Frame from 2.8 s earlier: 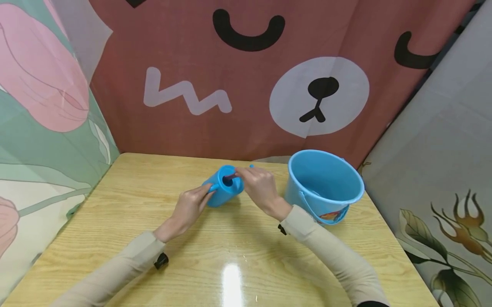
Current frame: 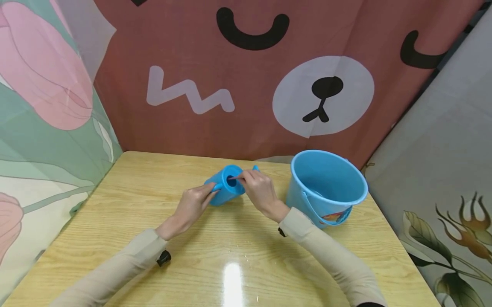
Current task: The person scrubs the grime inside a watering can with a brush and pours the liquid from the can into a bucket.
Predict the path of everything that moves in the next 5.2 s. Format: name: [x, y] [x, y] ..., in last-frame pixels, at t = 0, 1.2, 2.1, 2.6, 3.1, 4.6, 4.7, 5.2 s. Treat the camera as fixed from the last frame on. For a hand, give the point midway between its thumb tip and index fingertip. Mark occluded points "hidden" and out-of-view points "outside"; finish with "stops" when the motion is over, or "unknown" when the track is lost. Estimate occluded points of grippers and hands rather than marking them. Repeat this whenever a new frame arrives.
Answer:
right hand: [240, 178] [238, 179] [231, 183] [233, 178] [239, 170] [237, 172] [239, 169] [242, 166]

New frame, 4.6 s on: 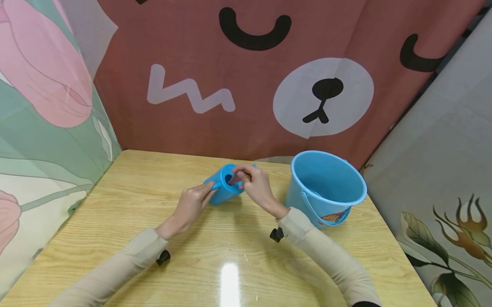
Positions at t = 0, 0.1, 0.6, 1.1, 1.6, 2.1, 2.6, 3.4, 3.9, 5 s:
right hand: [238, 172] [240, 168] [243, 166] [238, 175] [235, 178] [237, 175] [239, 171] [244, 169] [246, 170] [248, 183]

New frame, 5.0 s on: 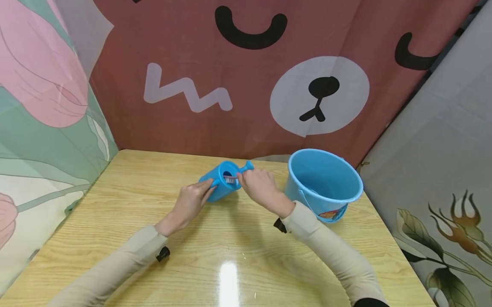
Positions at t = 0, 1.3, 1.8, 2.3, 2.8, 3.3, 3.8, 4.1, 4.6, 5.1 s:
pink scrubbing brush: [234, 178] [238, 177] [238, 176] [239, 175] [239, 175] [243, 169] [240, 168] [241, 168] [243, 167] [246, 168]
right hand: [245, 182] [252, 177] [253, 177] [255, 176] [258, 173] [261, 174] [254, 177] [255, 178] stops

